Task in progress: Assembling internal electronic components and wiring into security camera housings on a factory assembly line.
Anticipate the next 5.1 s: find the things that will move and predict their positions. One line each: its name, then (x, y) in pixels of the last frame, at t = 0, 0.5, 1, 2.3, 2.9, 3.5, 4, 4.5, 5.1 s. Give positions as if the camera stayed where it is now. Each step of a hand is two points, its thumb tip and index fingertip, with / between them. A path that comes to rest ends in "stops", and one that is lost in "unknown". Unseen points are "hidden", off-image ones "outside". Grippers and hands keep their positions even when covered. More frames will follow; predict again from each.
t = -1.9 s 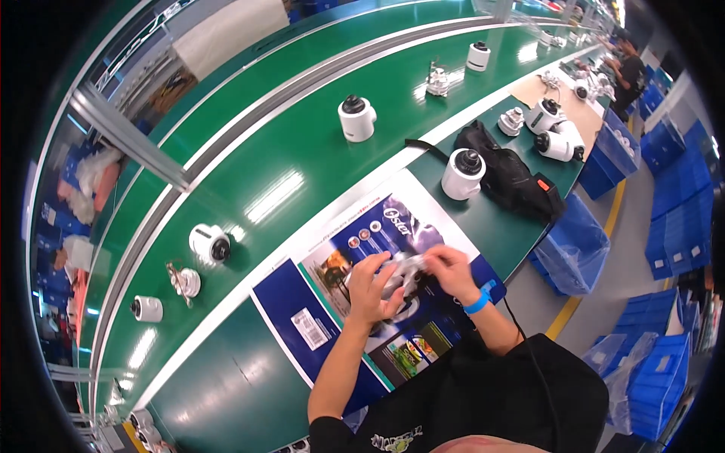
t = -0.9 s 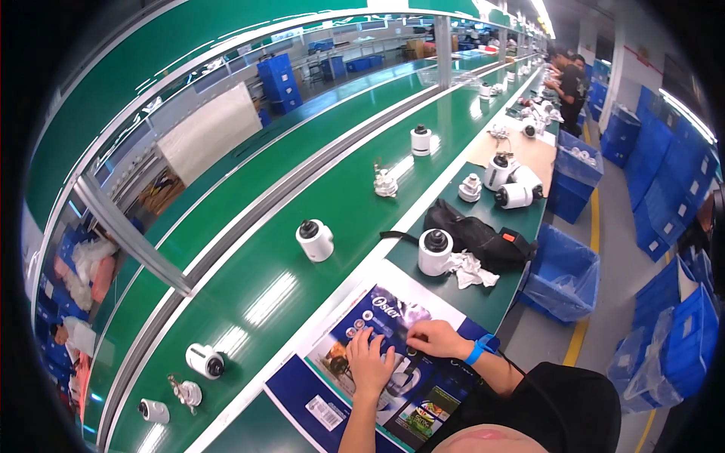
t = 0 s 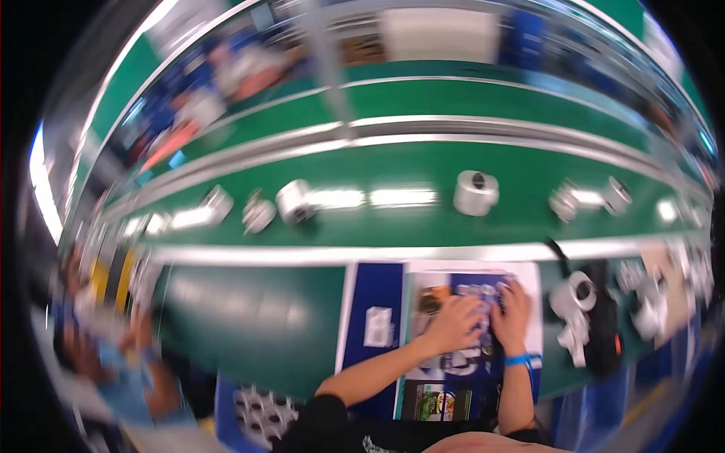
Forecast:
white cylindrical housing with black cap: (476, 193) (476, 193) (476, 193) (458, 328) (467, 322) (465, 307) (483, 281) (481, 280) (440, 255)
white motor assembly with wires: (564, 202) (564, 202) (564, 202) (564, 202) (564, 202) (564, 202) (564, 202) (465, 212) (502, 279)
left hand: (481, 332)/(482, 316) (451, 358)/(452, 343) (447, 278)/(441, 261) (453, 351)/(446, 314) (464, 347)/(457, 308) (465, 322)/(456, 294) (490, 304)/(472, 272) (489, 299)/(469, 269) (453, 268)/(429, 252)
right hand: (498, 305)/(505, 288) (471, 325)/(476, 310) (471, 298)/(483, 280) (469, 335)/(476, 315) (478, 331)/(485, 310) (500, 291)/(507, 280) (475, 226)/(495, 197) (458, 226)/(475, 197) (494, 295)/(521, 258)

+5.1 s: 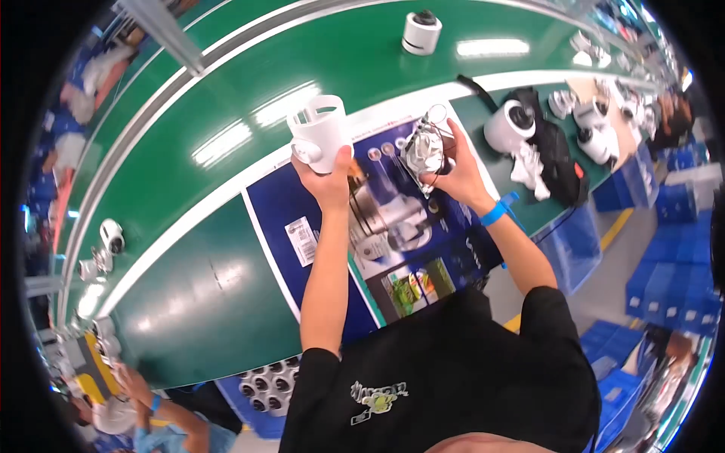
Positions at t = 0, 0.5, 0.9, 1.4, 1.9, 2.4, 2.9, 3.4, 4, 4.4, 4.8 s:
white cylindrical housing with black cap: (321, 134) (381, 170) (387, 174) (381, 174) (381, 180) (368, 176) (379, 180) (389, 187) (390, 195) (396, 199) (394, 200)
white motor assembly with wires: (427, 148) (467, 135) stops
narrow green LED circuit board: hidden (482, 169) (445, 180) (450, 176) (456, 171) (463, 166) (478, 136) (453, 162) (453, 201) (449, 217) (447, 216)
green control circuit board: hidden hidden hidden hidden hidden hidden hidden hidden (461, 130) (478, 190) (476, 190)
left hand: (345, 145)/(305, 136) (391, 195)/(357, 144) (390, 199)/(368, 152) (384, 200)/(361, 152) (381, 203)/(361, 156) (383, 207)/(343, 157) (393, 212)/(354, 159) (390, 211)/(370, 162) (384, 220)/(378, 169) (389, 225)/(387, 173) (388, 225)/(387, 173)
right hand: (421, 171)/(448, 113) (495, 178)/(502, 161) (465, 200)/(460, 177) (467, 188)/(470, 170) (438, 188)/(434, 170) (471, 174)/(457, 152) (476, 153)/(481, 112) (455, 171)/(463, 150) (470, 208)/(474, 205) (466, 224)/(471, 223) (464, 223)/(469, 222)

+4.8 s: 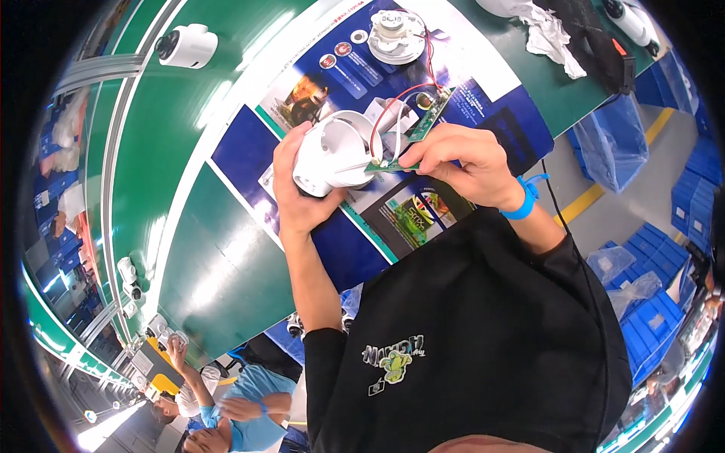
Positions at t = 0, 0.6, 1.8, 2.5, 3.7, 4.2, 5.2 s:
white cylindrical housing with black cap: (333, 153) (333, 152) (342, 156) (347, 160) (355, 155) (350, 149) (337, 162)
narrow green LED circuit board: (391, 166) (388, 167) (369, 171) (379, 174) (373, 173) (371, 165) hidden
green control circuit board: (429, 116) (430, 117) (402, 122) (397, 124) (404, 140) (421, 129) (361, 120)
left hand: (342, 179)/(304, 133) (342, 178)/(304, 133) (343, 183)/(311, 136) (347, 187)/(317, 140) (355, 182)/(324, 136) (354, 176)/(319, 129) (342, 198)/(307, 143)
right hand: (420, 168)/(424, 168) (421, 172)/(423, 172) (404, 175)/(399, 164) (399, 171)/(387, 170) (413, 156)/(418, 147) (428, 161)/(427, 128) (379, 122)/(377, 112)

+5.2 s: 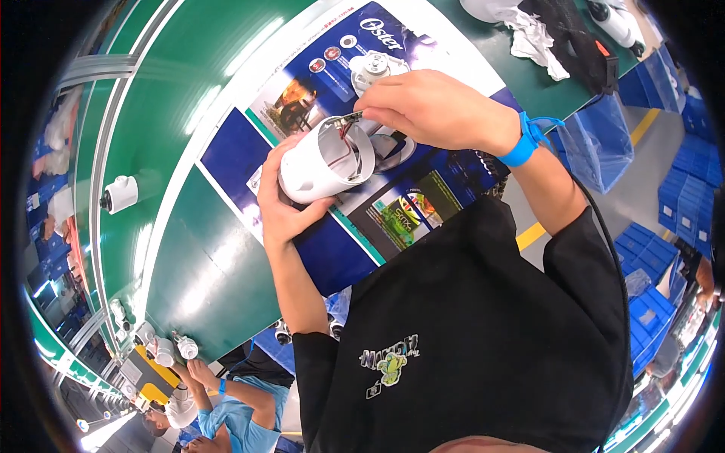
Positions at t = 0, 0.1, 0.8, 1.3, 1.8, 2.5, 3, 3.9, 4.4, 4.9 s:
white cylindrical housing with black cap: (326, 161) (328, 162) (330, 153) (330, 153) (343, 157) (348, 155) (356, 156) (336, 161) (340, 169) (345, 180)
white motor assembly with wires: (376, 71) (376, 71) (376, 71) (376, 71) (376, 71) (376, 71) (413, 115) (379, 122) (368, 127) (372, 155)
green control circuit board: (352, 118) (350, 122) (332, 117) (346, 94) (345, 121) hidden hidden hidden hidden hidden
left hand: (332, 197)/(297, 142) (333, 200)/(298, 143) (336, 196)/(298, 136) (335, 195)/(299, 136) (350, 194)/(310, 133) (355, 197)/(314, 136) (362, 199)/(325, 137) (344, 200)/(306, 134) unknown
right hand: (370, 119)/(368, 110) (365, 119)/(363, 107) (338, 109)/(336, 84) (364, 88)/(317, 57) (354, 122)/(346, 110) (405, 128)/(354, 62) (435, 141)/(407, 81) (398, 166)/(377, 77) (400, 149)/(346, 92) (415, 166)/(348, 129)

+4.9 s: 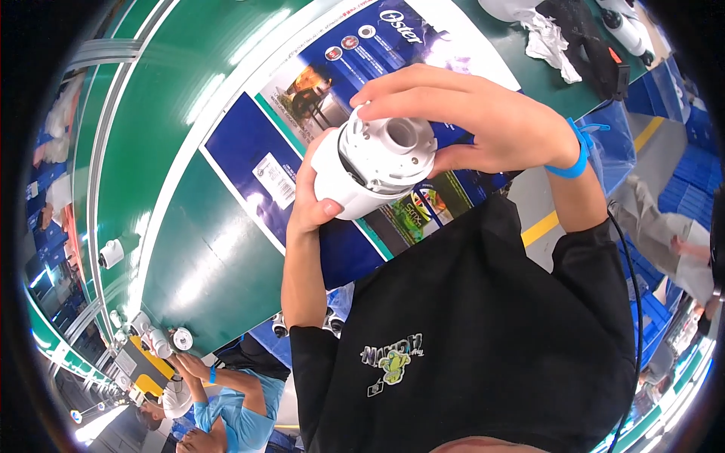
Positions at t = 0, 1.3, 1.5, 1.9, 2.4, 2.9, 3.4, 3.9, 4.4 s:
white cylindrical housing with black cap: (357, 172) (360, 178) (353, 187) (357, 171) (305, 220) (288, 252) (121, 218) (105, 210) (88, 227)
white motor assembly with wires: (389, 147) (376, 152) (370, 146) (361, 137) hidden hidden hidden hidden hidden
left hand: (337, 205)/(338, 132) (326, 187)/(360, 126) (320, 194)/(350, 125) (301, 164)/(342, 129) (258, 195)/(299, 146) (342, 238)/(253, 169) (126, 206)/(118, 218) (108, 194)/(104, 214) (271, 221)/(262, 182)
right hand: (432, 162)/(367, 118) (379, 144)/(340, 117) (363, 183)/(329, 119) (369, 224)/(315, 100) (309, 232)/(251, 150) (291, 282)/(220, 141) (399, 145)/(388, 80) (355, 178)/(337, 118) (371, 146)/(352, 125)

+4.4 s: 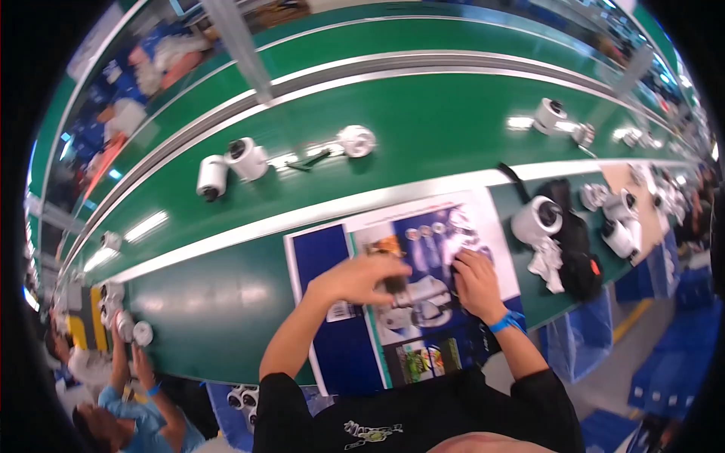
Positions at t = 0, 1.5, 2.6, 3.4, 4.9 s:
white cylindrical housing with black cap: (549, 114) (504, 108) (499, 248) (536, 223) (432, 214)
left hand: (387, 291)/(394, 267) (436, 268)/(441, 250) (466, 296)/(465, 284) (474, 250)/(433, 198) (432, 242)/(397, 210)
right hand: (458, 277)/(456, 263) (503, 99)/(536, 100) (469, 251)/(486, 197) (485, 250)/(483, 208) (538, 177)/(533, 157)

